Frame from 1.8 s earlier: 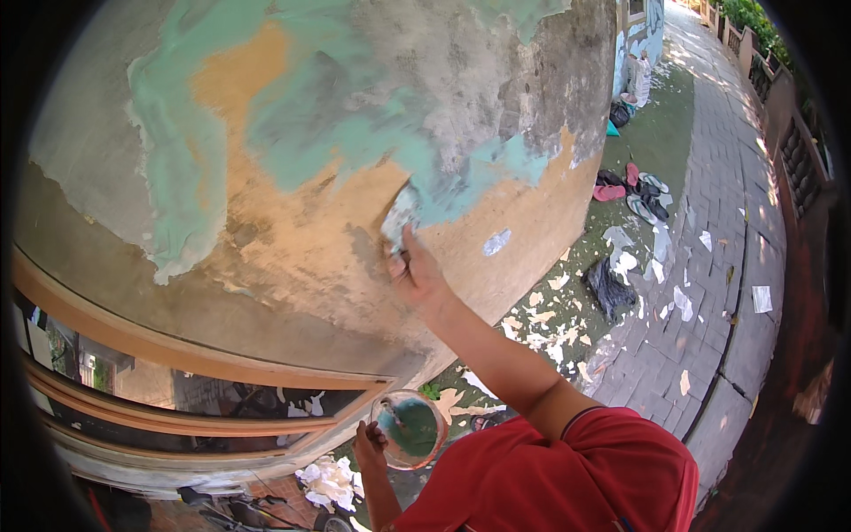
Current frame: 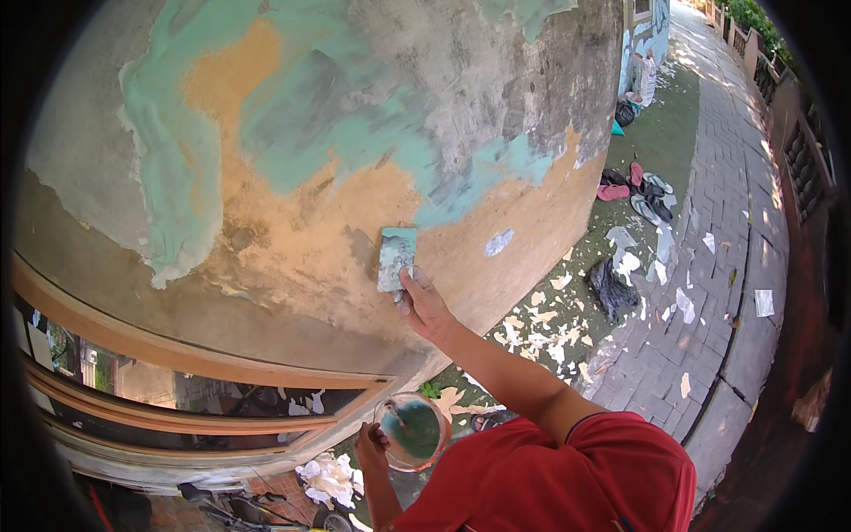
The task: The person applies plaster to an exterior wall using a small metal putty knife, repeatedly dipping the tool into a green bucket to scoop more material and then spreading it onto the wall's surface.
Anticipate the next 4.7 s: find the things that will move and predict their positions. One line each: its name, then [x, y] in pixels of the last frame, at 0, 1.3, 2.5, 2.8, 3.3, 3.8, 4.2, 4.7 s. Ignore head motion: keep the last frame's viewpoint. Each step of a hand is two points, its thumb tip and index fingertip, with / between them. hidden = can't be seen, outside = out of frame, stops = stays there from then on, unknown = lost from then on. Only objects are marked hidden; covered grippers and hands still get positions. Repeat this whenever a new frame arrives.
flat rectangular putty knife: [396, 258] [427, 256] [430, 325] [473, 318] [515, 362] [531, 361] [539, 332] [548, 289]
small bucket of green plaster: [411, 431] [410, 427] [437, 405] [454, 386] [509, 365] [568, 348] [572, 302] [562, 269]
left hand: [361, 423]/[376, 426] [362, 423]/[377, 425] [385, 410]/[399, 410] [408, 394]/[422, 392] [469, 356]/[492, 355] [531, 347]/[551, 341] [536, 312]/[550, 306] [525, 274]/[537, 272]
right hand: [408, 269]/[401, 270] [436, 266]/[428, 266] [445, 321]/[442, 326] [480, 319]/[479, 312] [521, 353]/[520, 345] [542, 373]/[545, 371] [538, 348]/[540, 348] [551, 284]/[548, 279]

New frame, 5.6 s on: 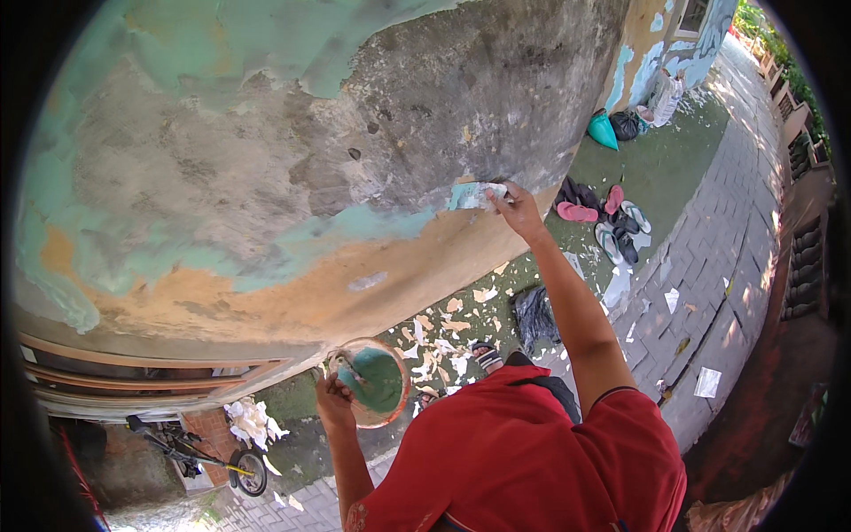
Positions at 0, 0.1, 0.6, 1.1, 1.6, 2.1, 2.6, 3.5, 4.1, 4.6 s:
flat rectangular putty knife: [475, 196] [492, 192] [495, 181] [482, 185] [484, 180] [481, 171] [476, 180] [473, 211] [476, 213] [474, 226]
left hand: [320, 377]/[336, 375] [317, 381]/[332, 379] [325, 379]/[339, 378] [326, 384]/[340, 381] [329, 387]/[344, 386] [332, 384]/[346, 381] [337, 379]/[351, 378] [334, 383]/[348, 382] [335, 383]/[347, 382] [317, 382]/[331, 382]
right hand: [490, 194]/[492, 195] [501, 191]/[506, 190] [506, 180]/[517, 181] [497, 187]/[503, 180] [501, 180]/[507, 172] [495, 172]/[500, 161] [496, 178]/[495, 167] [490, 207]/[493, 193] [492, 215]/[489, 214] [489, 227]/[482, 226]

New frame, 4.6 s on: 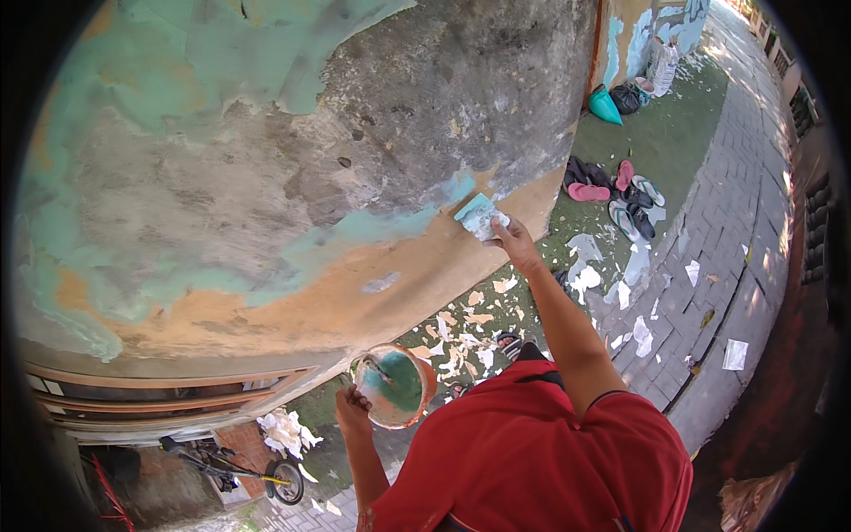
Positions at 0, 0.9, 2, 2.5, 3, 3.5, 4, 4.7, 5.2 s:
flat rectangular putty knife: [480, 218] [471, 227] [385, 331] [387, 355] [390, 381] [385, 350] [460, 255] [460, 208] [435, 220]
small bucket of green plaster: [395, 386] [383, 389] [355, 386] [349, 404] [344, 396] [358, 371] [375, 369] [345, 389] [337, 391]
left hand: [340, 388]/[354, 387] [330, 386]/[345, 385] [327, 371]/[358, 371] [322, 379]/[348, 380] [307, 376]/[333, 373] [305, 357]/[333, 352] [312, 363]/[335, 361] [298, 380]/[312, 381] [294, 376]/[308, 379]
right hand: [496, 218]/[489, 217] [482, 233]/[476, 233] [407, 364]/[408, 361] [388, 375]/[384, 371] [376, 371]/[382, 364] [385, 339]/[394, 340] [481, 254]/[475, 253] [452, 220]/[464, 201] [433, 236]/[442, 219]

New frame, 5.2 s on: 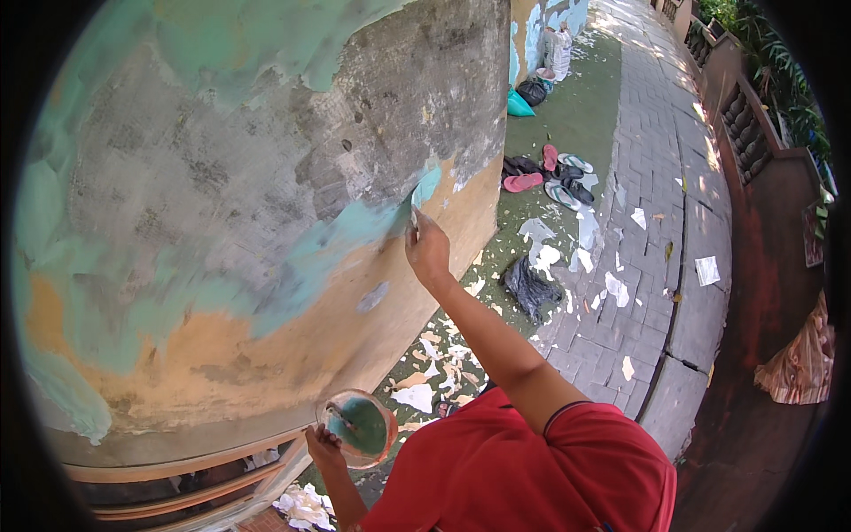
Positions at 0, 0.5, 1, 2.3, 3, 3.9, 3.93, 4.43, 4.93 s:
flat rectangular putty knife: [414, 213] [425, 203] [408, 203] [424, 220] [429, 233] [460, 196] [457, 192] [403, 234] [402, 214]
small bucket of green plaster: [358, 428] [377, 412] [374, 422] [376, 429] [378, 426] [376, 432] [377, 431] [364, 442] [360, 448]
left hand: [307, 426]/[322, 427] [321, 422]/[335, 420] [324, 426]/[337, 425] [323, 437]/[335, 436] [323, 434]/[336, 433] [324, 439]/[337, 438] [324, 439]/[337, 438] [317, 447]/[328, 447] [315, 452]/[326, 452]
right hand: [415, 228]/[419, 210] [426, 218]/[430, 204] [408, 223]/[413, 202] [430, 222]/[425, 222] [435, 238]/[428, 238] [457, 217]/[463, 205] [453, 217]/[460, 202] [402, 260]/[408, 236] [402, 238]/[410, 213]

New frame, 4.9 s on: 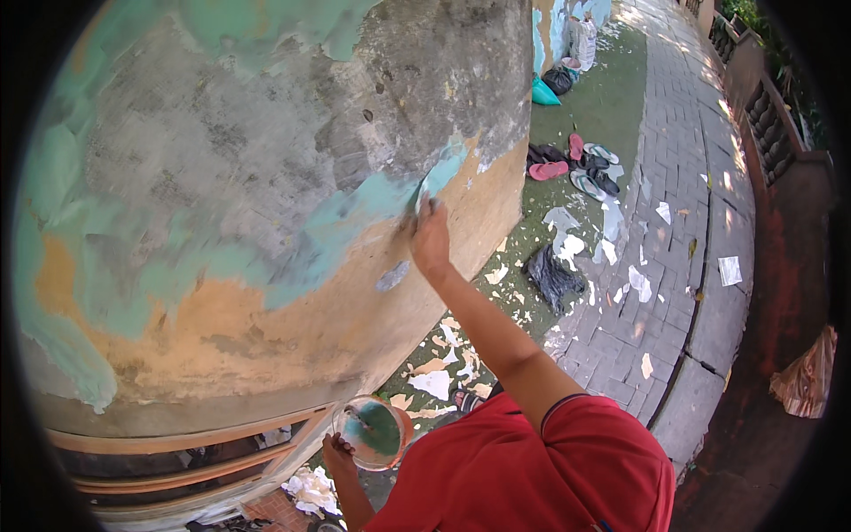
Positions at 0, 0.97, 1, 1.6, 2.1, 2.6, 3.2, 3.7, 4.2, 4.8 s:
flat rectangular putty knife: [424, 194] [479, 163] [475, 157] [476, 181] [442, 215] [444, 195] [493, 162] [498, 168] [495, 167] [486, 227]
small bucket of green plaster: [372, 432] [381, 425] [380, 425] [380, 424] [384, 425] [387, 419] [385, 415] [396, 413] [410, 394] [434, 359]
left hand: [326, 435]/[337, 435] [336, 428]/[345, 429] [336, 429]/[345, 429] [334, 428]/[345, 429] [336, 425]/[348, 426] [339, 422]/[352, 423] [337, 422]/[348, 422] [344, 418]/[356, 419] [358, 405]/[370, 405] [392, 357]/[404, 359]
right hand: [423, 218]/[432, 193] [468, 184]/[478, 165] [462, 185]/[473, 166] [466, 205]/[477, 187] [444, 233]/[448, 223] [445, 215]/[448, 209] [487, 181]/[489, 180] [490, 180]/[494, 176] [485, 184]/[492, 173] [494, 229]/[497, 234]

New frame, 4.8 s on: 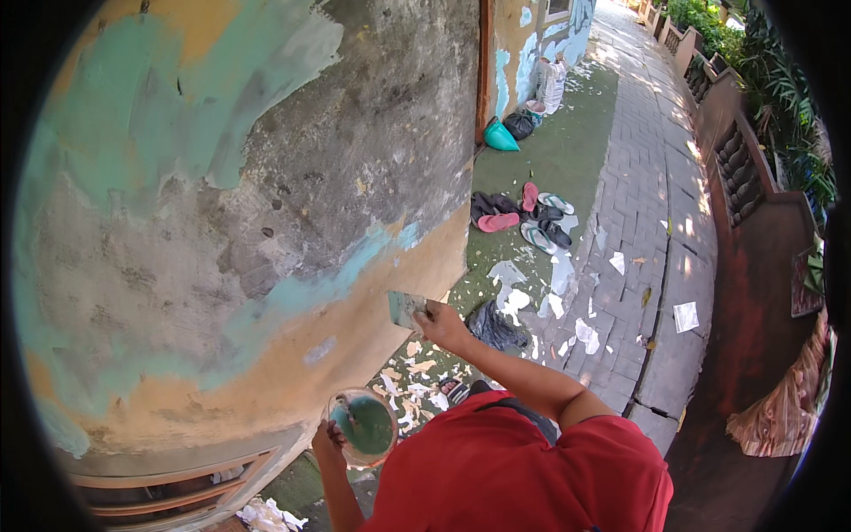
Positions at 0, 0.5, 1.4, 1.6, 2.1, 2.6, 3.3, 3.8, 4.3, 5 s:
flat rectangular putty knife: [408, 311] [387, 381] hidden hidden hidden [390, 389] [409, 310] [423, 234] [404, 237] [423, 232]
small bucket of green plaster: [362, 426] [381, 389] [379, 390] [375, 393] [368, 385] [370, 389] [367, 388] [348, 441] [335, 464] [339, 458]
left hand: [322, 422]/[334, 423] [350, 376]/[368, 381] [352, 362]/[376, 367] [347, 365]/[370, 369] [333, 365]/[357, 366] [328, 368]/[351, 367] [305, 395]/[328, 391] [297, 443]/[313, 443] [287, 466]/[300, 466] [289, 464]/[302, 464]
right hand: [415, 314]/[420, 317] [407, 379]/[402, 375] [398, 393]/[386, 391] [397, 396]/[386, 392] [389, 387]/[385, 384] [385, 379]/[381, 375] [421, 306]/[414, 299] [428, 246]/[430, 240] [408, 256]/[412, 242] [417, 247]/[422, 235]

